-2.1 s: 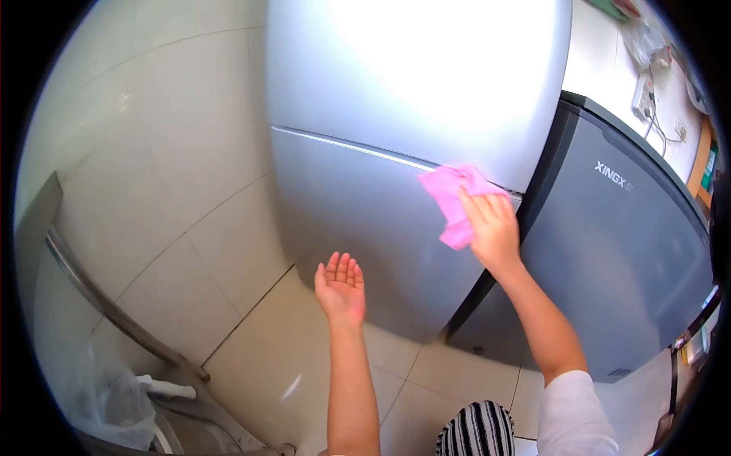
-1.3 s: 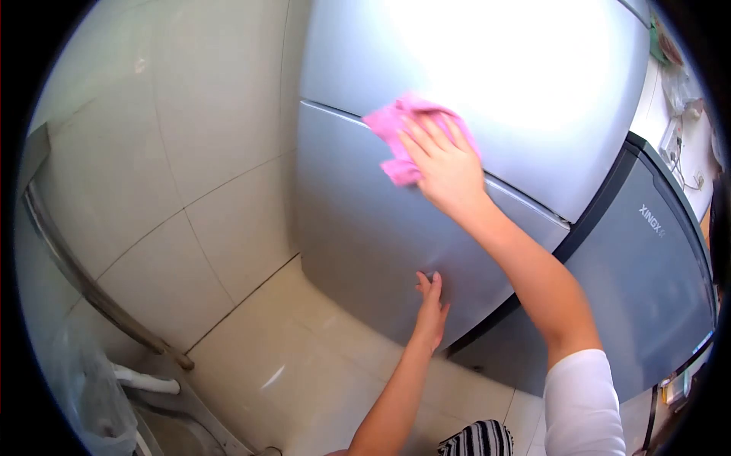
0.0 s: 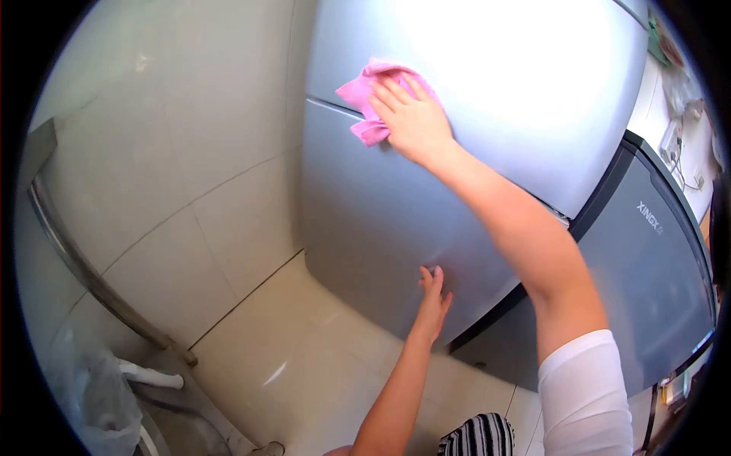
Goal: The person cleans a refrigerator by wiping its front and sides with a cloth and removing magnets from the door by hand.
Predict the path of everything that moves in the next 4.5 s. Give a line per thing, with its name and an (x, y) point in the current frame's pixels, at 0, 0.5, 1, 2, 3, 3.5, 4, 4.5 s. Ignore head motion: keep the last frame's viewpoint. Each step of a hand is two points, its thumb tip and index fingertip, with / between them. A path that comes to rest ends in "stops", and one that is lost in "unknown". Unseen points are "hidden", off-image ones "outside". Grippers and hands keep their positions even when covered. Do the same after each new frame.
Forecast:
pink cleaning cloth: (382, 99) (484, 213) (494, 223) (499, 224) stops
left hand: (434, 267)/(421, 271) (404, 267)/(407, 262) (405, 123)/(398, 122) (474, 125)/(466, 121) (467, 124)/(461, 120) (453, 120)/(443, 122) (456, 121)/(443, 125) (467, 120)/(452, 124)
right hand: (391, 121)/(378, 95) (496, 230)/(481, 204) (505, 238)/(496, 220) (504, 239)/(498, 221) stops

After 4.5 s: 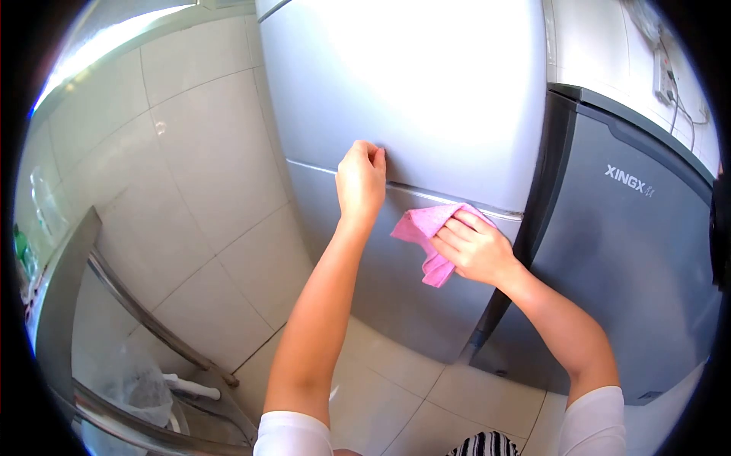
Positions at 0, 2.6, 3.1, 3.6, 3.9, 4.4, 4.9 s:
pink cleaning cloth: (440, 236) hidden hidden (433, 178) (437, 134) stops

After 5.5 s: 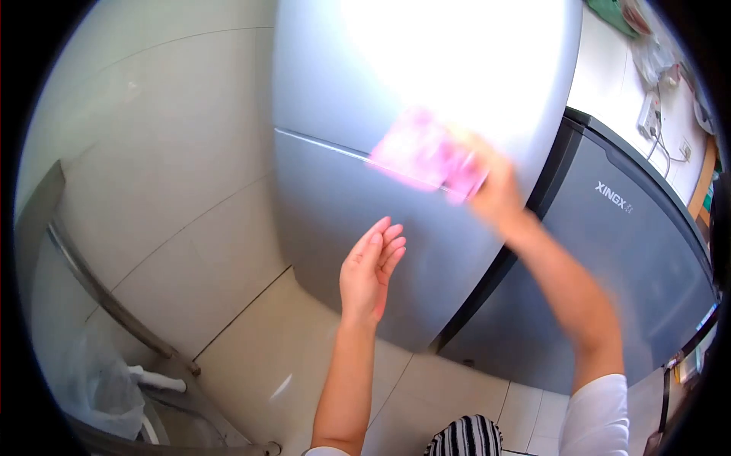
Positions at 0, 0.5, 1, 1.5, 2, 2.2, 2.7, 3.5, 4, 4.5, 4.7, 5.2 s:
pink cleaning cloth: (426, 155) (449, 183) (377, 171) (405, 83) (427, 151) (394, 131) (399, 130) (422, 149) outside (350, 20) (350, 107) outside
left hand: (375, 234)/(383, 221) (304, 261)/(307, 243) (304, 259)/(298, 248) (321, 264)/(314, 255) (321, 266)/(317, 257) (338, 271)/(333, 260) (340, 269)/(343, 262) (408, 294)/(372, 260) (433, 292)/(387, 257) (435, 287)/(388, 259) (424, 288)/(384, 258) (425, 290)/(378, 261)
right hand: (449, 171)/(437, 137) (486, 191)/(458, 165) (392, 184)/(371, 161) (423, 103)/(407, 80) (438, 170)/(425, 148) (399, 148)/(385, 128) (413, 146)/(395, 127) (450, 161)/(417, 144) outside (356, 41)/(340, 17) (367, 127)/(346, 103) (456, 17)/outside

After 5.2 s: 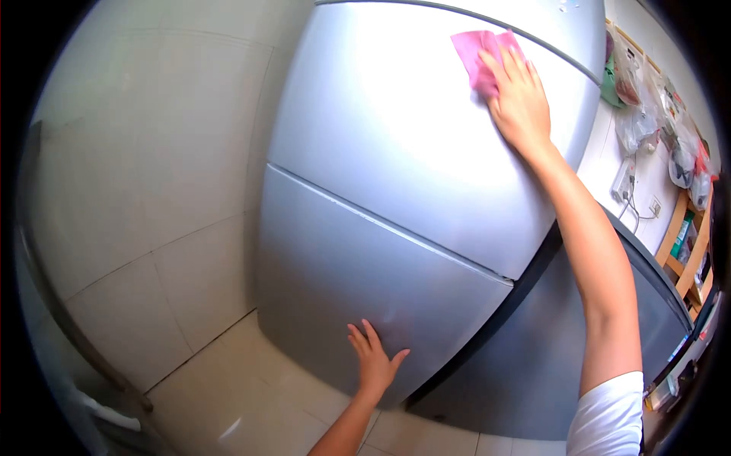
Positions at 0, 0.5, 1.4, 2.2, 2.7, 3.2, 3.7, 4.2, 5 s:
pink cleaning cloth: (487, 59) (321, 123) (470, 227) (458, 312) (466, 314) (441, 372) (442, 372) (442, 372) (508, 312)
left hand: (410, 352)/(363, 321) (409, 352)/(362, 322) (380, 349)/(354, 317) (370, 345)/(349, 324) (392, 340)/(391, 340) (451, 336)/(444, 341) (453, 334)/(446, 341) (453, 333)/(447, 339) (404, 365)/(404, 360)
right hand: (491, 89)/(480, 55) (326, 140)/(313, 121) (483, 250)/(470, 226) (454, 337)/(447, 319) (461, 336)/(461, 318) (435, 382)/(431, 374) (433, 382)/(430, 372) (434, 383)/(429, 374) (496, 326)/(509, 310)

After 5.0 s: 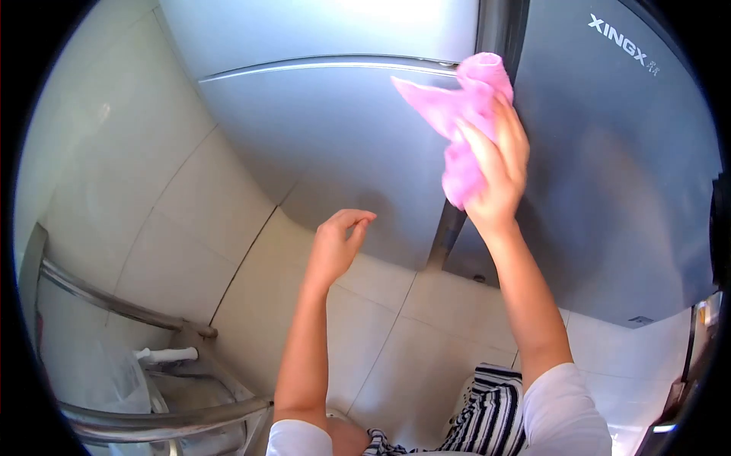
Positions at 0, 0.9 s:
pink cleaning cloth: (468, 123) (318, 245)
left hand: (367, 223)/(369, 217) (348, 243)/(353, 223)
right hand: (460, 150)/(461, 118) (343, 254)/(320, 241)

